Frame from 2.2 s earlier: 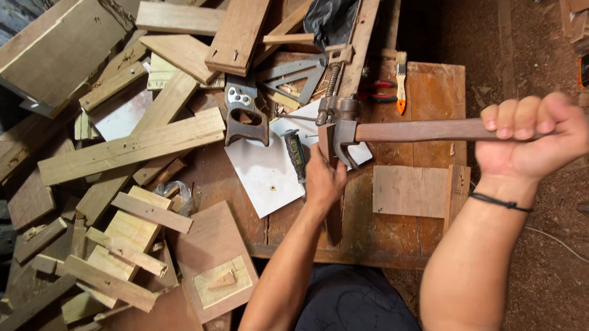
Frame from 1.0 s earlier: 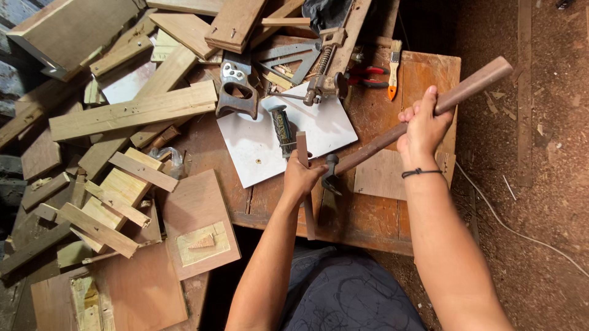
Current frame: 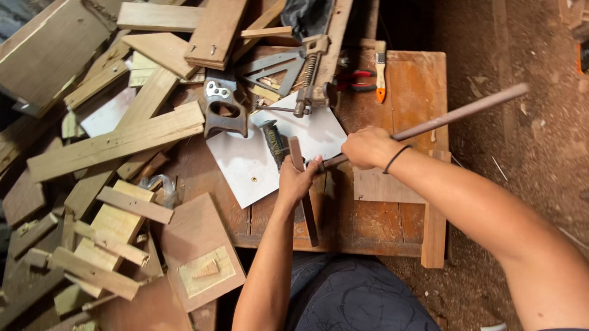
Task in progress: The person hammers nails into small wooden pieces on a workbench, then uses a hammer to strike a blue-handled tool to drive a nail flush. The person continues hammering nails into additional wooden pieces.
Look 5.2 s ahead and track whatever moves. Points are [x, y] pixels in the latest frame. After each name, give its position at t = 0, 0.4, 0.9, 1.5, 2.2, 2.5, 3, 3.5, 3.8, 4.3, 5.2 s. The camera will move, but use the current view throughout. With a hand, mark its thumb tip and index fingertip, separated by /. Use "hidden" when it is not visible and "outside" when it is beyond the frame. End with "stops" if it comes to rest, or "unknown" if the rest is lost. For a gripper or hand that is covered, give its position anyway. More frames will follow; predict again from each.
claw hammer with long wooden handle: [414, 131] [512, 157] [492, 183] [464, 137] [483, 140] [475, 142] [475, 151] [468, 148] [465, 153] [457, 158] [465, 161]
narrow wooden strip with nails: [304, 191] [369, 146] [408, 92] [426, 114] [427, 118] [423, 120] [435, 117] [436, 115] [440, 107] [435, 115] [419, 114]
left hand: [318, 159]/[304, 162] [376, 107]/[375, 107] [425, 62]/[413, 68] [436, 88]/[425, 83] [432, 91]/[422, 83] [429, 92]/[420, 84] [436, 87]/[429, 90] [441, 85]/[433, 88] [443, 82]/[436, 82] [441, 84]/[430, 82] [429, 90]/[415, 83]
right hand: [356, 156]/[357, 156] [479, 134]/[483, 138] [482, 145]/[479, 152] [464, 98]/[459, 106] [477, 89]/[471, 99] [466, 82]/[465, 98] [472, 99]/[471, 113] [466, 98]/[461, 115] [463, 105]/[458, 117] [460, 108]/[456, 122] [489, 106]/[465, 117]

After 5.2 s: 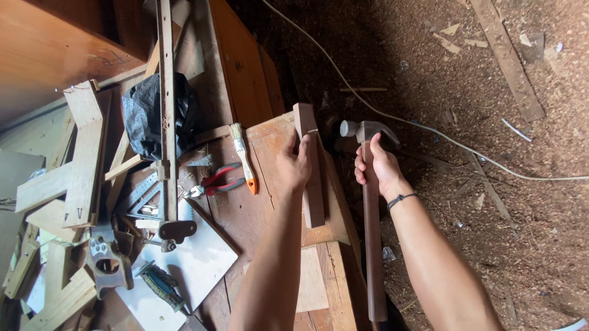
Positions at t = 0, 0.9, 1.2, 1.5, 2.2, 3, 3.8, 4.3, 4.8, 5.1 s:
claw hammer with long wooden handle: [371, 210] [356, 204] [357, 199] [360, 200] [418, 232] [430, 215] [403, 172] [395, 153] [404, 153] [420, 143]
narrow wooden strip with nails: [310, 165] [313, 160] [315, 159] [313, 157] [308, 160] [304, 177] [307, 178] [307, 182] [307, 182] [302, 178]
left hand: [306, 139]/[295, 130] [319, 145]/[301, 116] [321, 146]/[302, 115] [321, 144]/[301, 115] [316, 166]/[307, 147] [323, 172]/[321, 164] [326, 173]/[323, 169] [319, 168]/[314, 170] [318, 167]/[312, 163] [319, 167]/[311, 162]
right hand: [378, 132]/[358, 153] [369, 127]/[350, 147] [372, 126]/[353, 147] [374, 129]/[355, 149] [412, 165]/[399, 183] [398, 169]/[407, 178] [350, 162]/[354, 140] [331, 169]/[356, 156] [325, 151]/[350, 135] [338, 163]/[359, 150]

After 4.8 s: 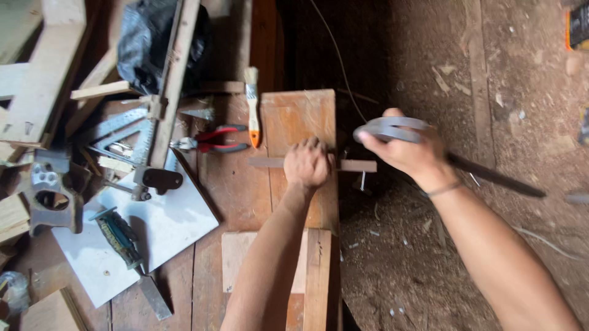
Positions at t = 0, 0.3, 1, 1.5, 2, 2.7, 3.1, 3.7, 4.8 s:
claw hammer with long wooden handle: [437, 154] [448, 150] [436, 154] [425, 137] [440, 162] [419, 164] [418, 140] [457, 157] [468, 161]
right hand: [359, 134]/[382, 125] [360, 150]/[381, 143] [355, 131]/[375, 122] [354, 126]/[361, 128] [389, 140]/[399, 142] [366, 132]/[373, 134] [359, 94]/[371, 119] [343, 125]/[359, 131] [354, 147]/[365, 148]

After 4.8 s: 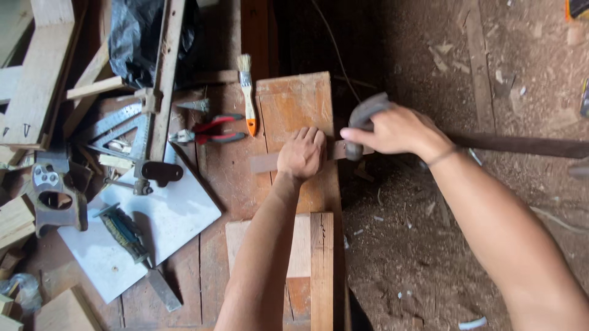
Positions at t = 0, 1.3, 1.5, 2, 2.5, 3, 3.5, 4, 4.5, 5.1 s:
claw hammer with long wooden handle: [456, 141] [408, 267] [406, 269] [402, 279] [396, 285] [390, 292] [355, 305] [300, 299] outside outside
narrow wooden strip with nails: [311, 155] [310, 144] [310, 149] [294, 199] [296, 217] [310, 246] [255, 257] [200, 280] [191, 286] [190, 302]
chisel with blue and black handle: [139, 254] [139, 254] [139, 254] [139, 254] [139, 254] [139, 254] [139, 254] [139, 254] [139, 254] [145, 236]
left hand: [321, 143]/[319, 139] [325, 138]/[309, 141] [319, 132]/[311, 145] [295, 146]/[308, 165] [293, 163]/[312, 180] [313, 189]/[321, 194] [257, 209]/[269, 206] [224, 243]/[214, 228] [218, 247]/[210, 229] [154, 223]/[120, 207]
right hand: [346, 133]/[357, 135] [386, 204]/[387, 217] [383, 206]/[382, 218] [380, 209]/[374, 214] [375, 214]/[375, 217] [368, 226]/[366, 224] [317, 250]/[310, 235] [256, 233]/[259, 220] [263, 262]/[268, 249] [293, 299]/[297, 281]

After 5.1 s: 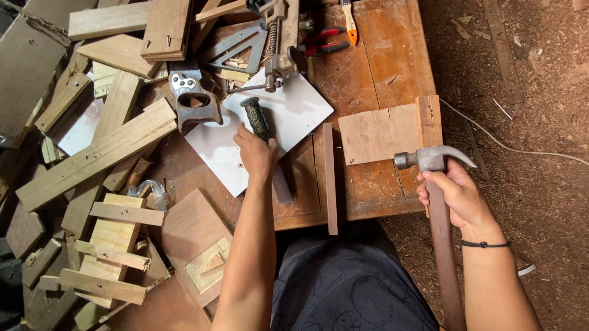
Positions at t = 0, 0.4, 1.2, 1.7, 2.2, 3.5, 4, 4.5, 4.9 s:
claw hammer with long wooden handle: [441, 230] [443, 239] [448, 251] [439, 227] [379, 200] [307, 210] [306, 207] [292, 196] [212, 135]
narrow wooden strip with nails: [330, 178] [330, 178] [330, 178] [337, 183] [240, 220] [226, 230] stops
chisel with blue and black handle: [266, 147] [276, 129] [329, 151] [312, 147] [198, 198] [134, 200] [154, 204] [177, 194] [187, 184]
left hand: [270, 139]/[241, 123] [274, 122]/[275, 109] [334, 158]/[323, 154] [321, 154]/[309, 147] [215, 200]/[204, 204] [145, 170]/[147, 172] [168, 173]/[171, 173] [190, 168]/[182, 166] [199, 168]/[189, 166]
right hand: [427, 174]/[424, 164] [427, 182]/[425, 175] [429, 198]/[428, 185] [407, 178]/[404, 166] [322, 169]/[323, 160] [238, 184]/[238, 179] [238, 181]/[238, 174] [225, 154]/[237, 158] [151, 161]/[179, 134]

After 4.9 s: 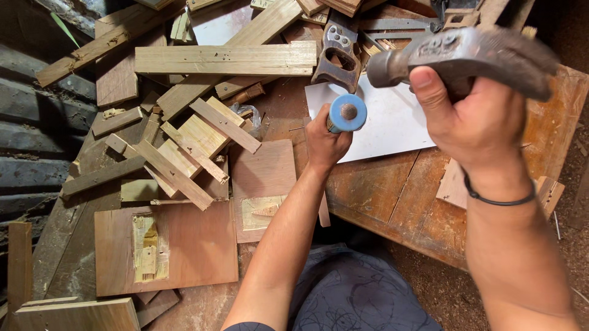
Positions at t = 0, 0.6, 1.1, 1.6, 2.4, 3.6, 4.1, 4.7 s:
claw hammer with long wooden handle: [479, 101] [461, 106] [475, 104] [476, 63] outside hidden [343, 16] outside
chisel with blue and black handle: [340, 123] [323, 124] [320, 120] [320, 122] [318, 124] [308, 121] [310, 117] [313, 113]
left hand: [349, 117]/[343, 110] [333, 117]/[333, 112] [332, 119]/[336, 111] [336, 116]/[338, 115] [337, 117]/[339, 122] [332, 114]/[331, 124] [332, 113]/[333, 118] [335, 108]/[334, 118]
right hand: [411, 87]/[423, 80] [344, 96]/[363, 68] [318, 94]/[343, 64] [357, 63]/[372, 45] [341, 41]/[351, 5] unknown

